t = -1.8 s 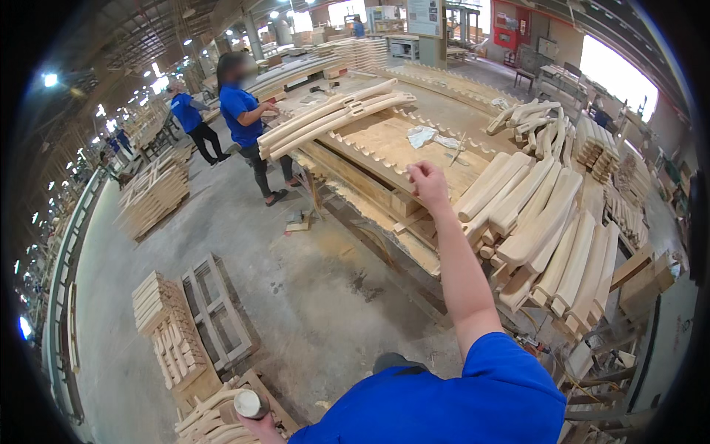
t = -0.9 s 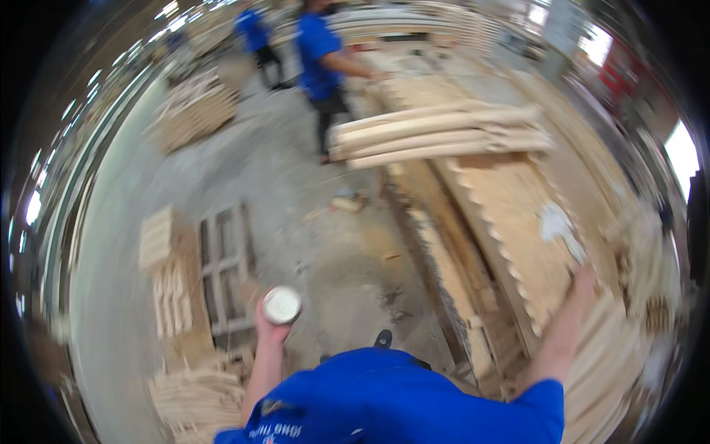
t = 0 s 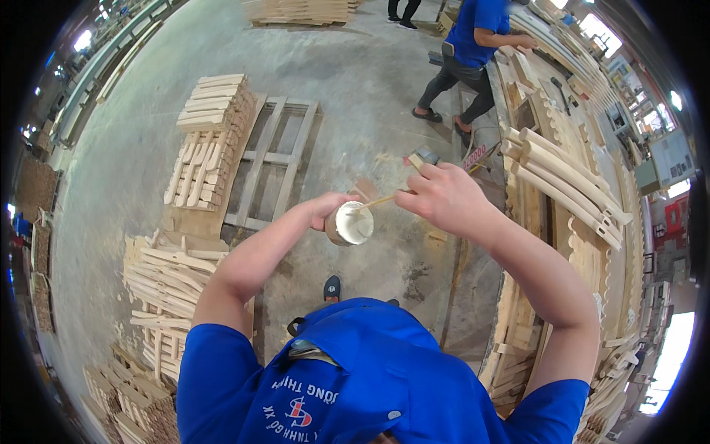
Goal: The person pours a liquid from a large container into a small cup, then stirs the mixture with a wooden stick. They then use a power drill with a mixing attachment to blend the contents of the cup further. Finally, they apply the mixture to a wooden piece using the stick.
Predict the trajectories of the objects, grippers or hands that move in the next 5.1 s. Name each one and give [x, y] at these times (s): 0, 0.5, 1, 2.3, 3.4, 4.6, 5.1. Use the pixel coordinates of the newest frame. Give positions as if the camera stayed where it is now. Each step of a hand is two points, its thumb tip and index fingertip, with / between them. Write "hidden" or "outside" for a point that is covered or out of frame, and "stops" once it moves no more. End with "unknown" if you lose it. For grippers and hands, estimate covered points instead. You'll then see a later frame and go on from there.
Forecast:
small cup of white glue: [351, 223] [350, 216] [377, 212] [358, 216] [334, 180] [342, 173] [386, 202]
thin wooden stick: [378, 202] [363, 198] [383, 222] [379, 199] [356, 165] [339, 176] [481, 213]
left hand: [358, 197]/[366, 211] [353, 187]/[360, 202] [373, 179]/[382, 191] [363, 183]/[372, 198] [320, 162]/[341, 165] [329, 170]/[345, 164] [382, 170]/[399, 175]
right hand: [421, 202]/[416, 198] [407, 207]/[404, 203] [418, 235]/[413, 232] [419, 207]/[418, 203] [402, 180]/[410, 178] [359, 198]/[352, 208] [468, 242]/[460, 245]

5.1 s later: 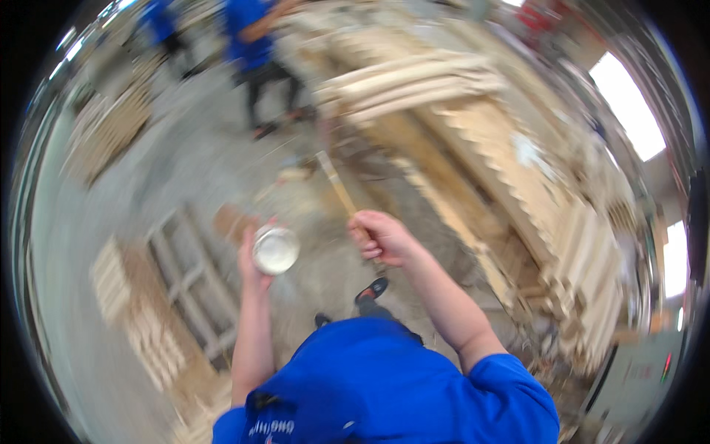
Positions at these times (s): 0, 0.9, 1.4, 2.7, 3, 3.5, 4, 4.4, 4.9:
small cup of white glue: [275, 250] [517, 141] [526, 148] stops
thin wooden stick: [342, 194] [537, 238] [541, 282] [570, 381] [568, 405] [581, 399] [584, 387] [578, 391] [560, 382]
left hand: [250, 230]/[266, 217] [516, 129]/[512, 131] [527, 141]/[523, 140] [527, 150]/[520, 152] [524, 178]/[519, 181] [529, 252]/[525, 255] [570, 349]/[579, 343] [594, 289]/[602, 278] [589, 320]/[599, 313]
right hand: [361, 218]/[357, 227] [541, 237]/[538, 232] [532, 290]/[529, 283] [582, 366]/[565, 370] [578, 387]/[568, 387] [591, 379]/[578, 379] [579, 383]/[577, 379] [580, 378]/[571, 378] [568, 359]/[558, 360]

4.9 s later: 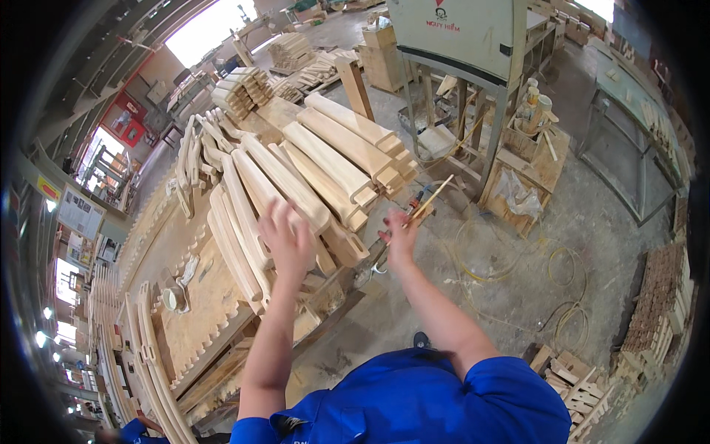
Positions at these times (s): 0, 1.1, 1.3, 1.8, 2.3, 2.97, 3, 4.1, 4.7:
thin wooden stick: [429, 200] [395, 223] [388, 217] [430, 241] [541, 308] hidden hidden [165, 303] [185, 289]
curved wooden piece with tenon: [323, 184] [323, 184] [306, 191] [337, 216] [424, 275] [342, 333] [328, 342] outside outside
left hand: [303, 225]/[290, 208] [329, 280]/[325, 258] [330, 280]/[323, 259] [360, 294]/[351, 270] [402, 250]/[418, 249] [301, 332]/[329, 302] [281, 341]/[305, 308] outside outside
right hand: [386, 209]/[395, 212] [355, 216]/[364, 227] [350, 213]/[360, 223] [392, 251]/[402, 252] [518, 323]/[510, 315] [495, 306]/[472, 313] [480, 310]/[460, 317] [160, 294]/[163, 290] [192, 284]/[196, 280]

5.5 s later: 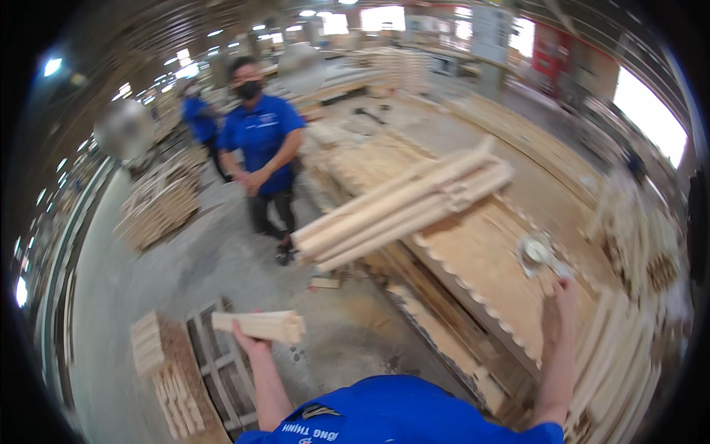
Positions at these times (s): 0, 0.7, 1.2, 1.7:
thin wooden stick: [550, 270] [401, 280] [263, 343] [254, 343]
curved wooden piece with tenon: [260, 325] [220, 351] [204, 369] [193, 371]
left hand: [226, 321]/[242, 312] [194, 357]/[206, 351] [178, 367]/[188, 363] [169, 368]/[178, 364]
right hand: [547, 282]/[547, 284] [421, 296]/[419, 298] [286, 334]/[292, 332] [278, 337]/[280, 336]

